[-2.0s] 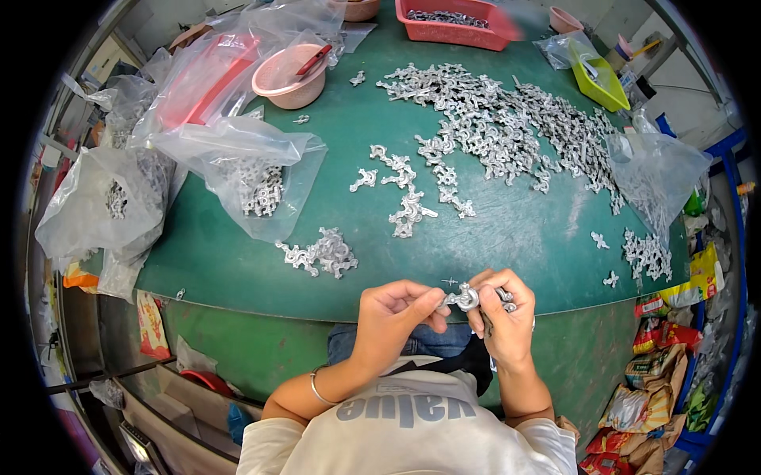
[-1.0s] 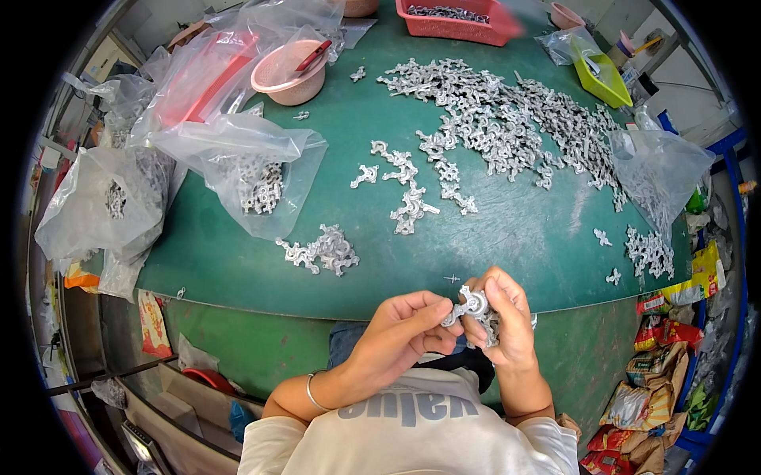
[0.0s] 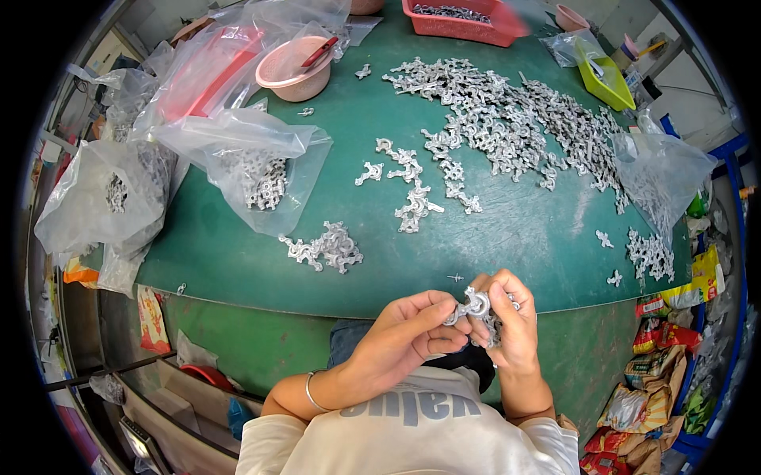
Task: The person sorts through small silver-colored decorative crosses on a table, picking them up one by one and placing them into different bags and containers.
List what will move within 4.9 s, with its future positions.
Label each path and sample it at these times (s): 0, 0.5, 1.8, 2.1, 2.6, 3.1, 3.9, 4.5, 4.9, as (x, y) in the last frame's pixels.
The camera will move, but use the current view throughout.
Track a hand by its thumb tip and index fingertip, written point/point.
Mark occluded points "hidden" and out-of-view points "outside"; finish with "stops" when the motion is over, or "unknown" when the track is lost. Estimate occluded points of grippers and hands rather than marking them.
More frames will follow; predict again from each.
silver metal cross piece: (473, 305) (475, 311) (475, 330) (476, 328) (474, 313) (477, 313) (468, 321) stops
handful of small metal parts: (493, 328) (492, 330) (506, 322) (504, 325) (520, 312) (500, 329) (506, 329) (501, 338) (500, 341)
left hand: (445, 301)/(458, 307) (445, 309)/(463, 311) (458, 322)/(468, 315) (455, 320)/(467, 312) (447, 313)/(465, 306) (452, 320)/(469, 310) (439, 322)/(453, 306) (459, 345)/(471, 302) (456, 345)/(471, 305)
right hand: (496, 284)/(486, 301) (494, 283)/(480, 302) (489, 296)/(477, 317) (486, 295)/(476, 314) (494, 297)/(490, 307) (491, 287)/(479, 305) (491, 315)/(473, 325) (476, 329)/(467, 324) (471, 336)/(467, 332)

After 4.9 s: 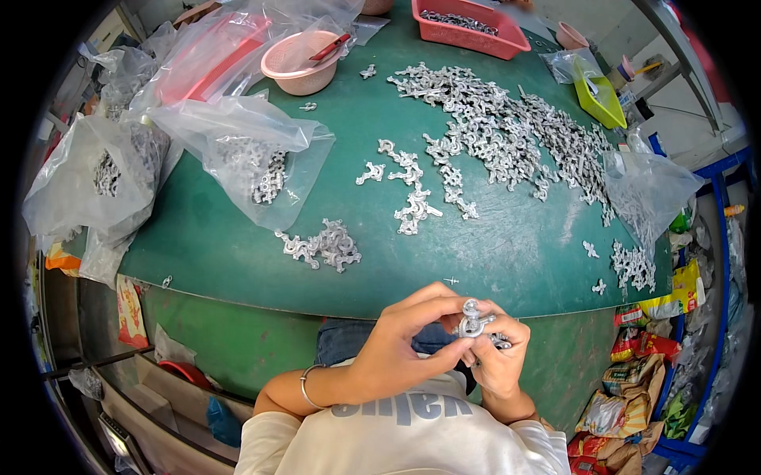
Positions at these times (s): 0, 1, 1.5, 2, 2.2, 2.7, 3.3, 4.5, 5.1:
silver metal cross piece: (472, 321) (482, 333) (418, 302) (407, 293) (429, 290) (442, 279) (485, 321) (494, 340) (491, 334)
handful of small metal parts: (501, 341) (501, 346) (487, 277) (474, 229) (523, 74) (472, 237) (524, 293) (524, 314) (522, 313)
small metal ring part: hidden hidden hidden (443, 228) (504, 30) hidden hidden hidden hidden
left hand: (460, 345)/(477, 306) (466, 361)/(470, 324) (426, 310)/(429, 294) (416, 299)/(423, 292) (432, 299)/(441, 289) (437, 292)/(459, 279) (483, 345)/(507, 323) (493, 364)/(502, 343) (484, 348)/(499, 339)
right hand: (473, 336)/(469, 333) (502, 312)/(486, 323) (456, 235)/(458, 225) (458, 217)/(461, 216) (511, 56)/(504, 60) (452, 248)/(437, 235) (502, 301)/(491, 298) (507, 312)/(491, 315) (506, 306)/(495, 313)

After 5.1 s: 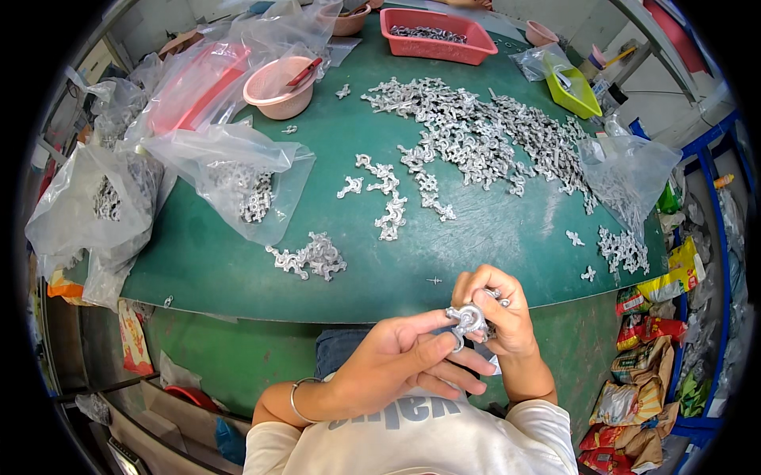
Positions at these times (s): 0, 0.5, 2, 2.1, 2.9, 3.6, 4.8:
silver metal cross piece: (466, 321) (460, 299) (521, 92) (526, 66) (493, 57) (493, 55) (489, 52)
handful of small metal parts: (496, 298) (499, 289) (524, 126) (521, 92) hidden hidden hidden
left hand: (455, 330)/(476, 325) (446, 306)/(465, 297) (343, 303)/(347, 296) (339, 306)/(337, 296) (328, 322)/(320, 311) (328, 327)/(325, 315) (329, 319)/(328, 313)
right hand: (479, 293)/(470, 302) (476, 281)/(471, 286) (529, 104)/(523, 106) (523, 78)/(520, 79) (488, 61)/(486, 62) (491, 60)/(487, 61) (486, 60)/(480, 59)

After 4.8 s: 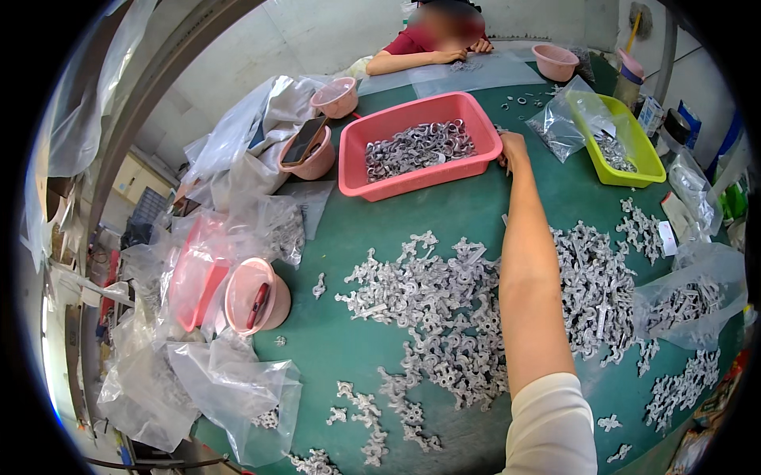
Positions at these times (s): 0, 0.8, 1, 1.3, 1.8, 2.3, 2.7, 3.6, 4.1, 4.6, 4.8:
handful of small metal parts: hidden hidden hidden hidden hidden outside outside outside (442, 440) outside outside
silver metal cross piece: hidden hidden hidden hidden hidden hidden hidden hidden (410, 434) outside outside
left hand: outside outside outside outside outside outside outside outside/(356, 470) outside/(371, 474) outside outside
right hand: (502, 139)/(495, 139) (507, 141)/(505, 144) (527, 162)/(531, 163) (481, 297)/(490, 276) (514, 307)/(513, 293) outside outside (407, 402)/(420, 390) (416, 433)/(422, 433) outside outside

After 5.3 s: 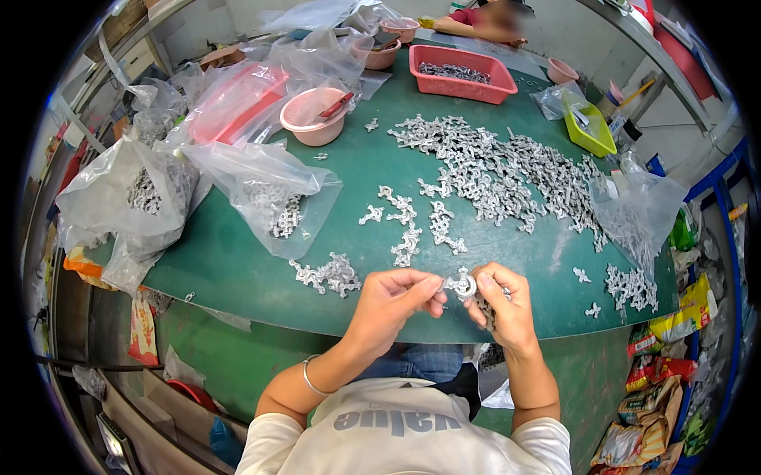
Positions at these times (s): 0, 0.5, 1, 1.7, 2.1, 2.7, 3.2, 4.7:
handful of small metal parts: (489, 309) (491, 315) (493, 317) (493, 317) (492, 315) (513, 269) (545, 165) (549, 254)
silver metal cross piece: (461, 284) (469, 294) (471, 298) (474, 301) (475, 298) (454, 250) (352, 251) hidden
left hand: (433, 283)/(442, 286) (439, 302)/(449, 300) (443, 310)/(452, 305) (457, 323)/(462, 318) unknown
right hand: (482, 274)/(471, 294) (492, 276)/(473, 297) (493, 277)/(473, 297) (488, 269)/(467, 293) (486, 267)/(471, 293) (503, 243)/(495, 254) (532, 162)/(533, 160) (566, 223)/(557, 222)

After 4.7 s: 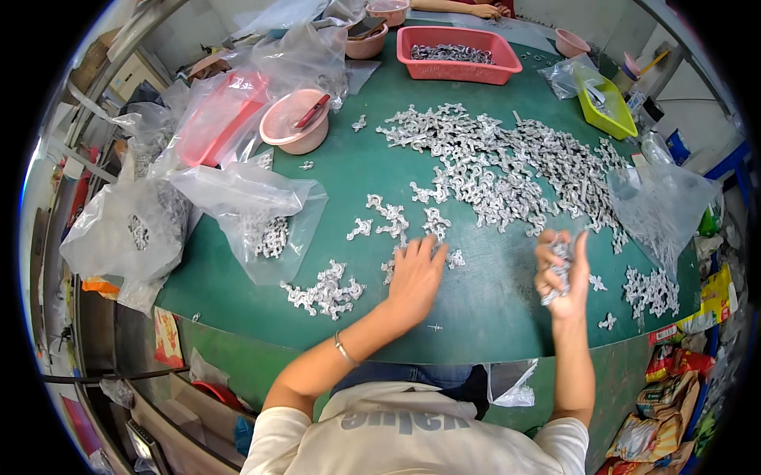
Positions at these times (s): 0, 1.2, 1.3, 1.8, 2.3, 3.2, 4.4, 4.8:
handful of small metal parts: (558, 270) (520, 354) (521, 356) (518, 370) (492, 346) (483, 337) hidden hidden
silver metal cross piece: hidden (469, 346) (468, 350) (466, 355) (435, 336) hidden hidden hidden
silver metal cross piece: (455, 258) (455, 258) (455, 258) (455, 258) (455, 258) (443, 327) hidden hidden
left hand: (436, 270)/(442, 248) (447, 364)/(463, 327) (446, 365)/(462, 329) (447, 364)/(466, 333) (410, 329)/(419, 323) (417, 338)/(421, 312) (339, 306)/(332, 289) (363, 313)/(361, 297)
right hand: (579, 232)/(568, 232) (496, 347)/(493, 330) (493, 352)/(492, 336) (485, 366)/(492, 351) (468, 347)/(468, 333) (463, 331)/(460, 339) (408, 289)/(409, 276) (418, 284)/(425, 281)

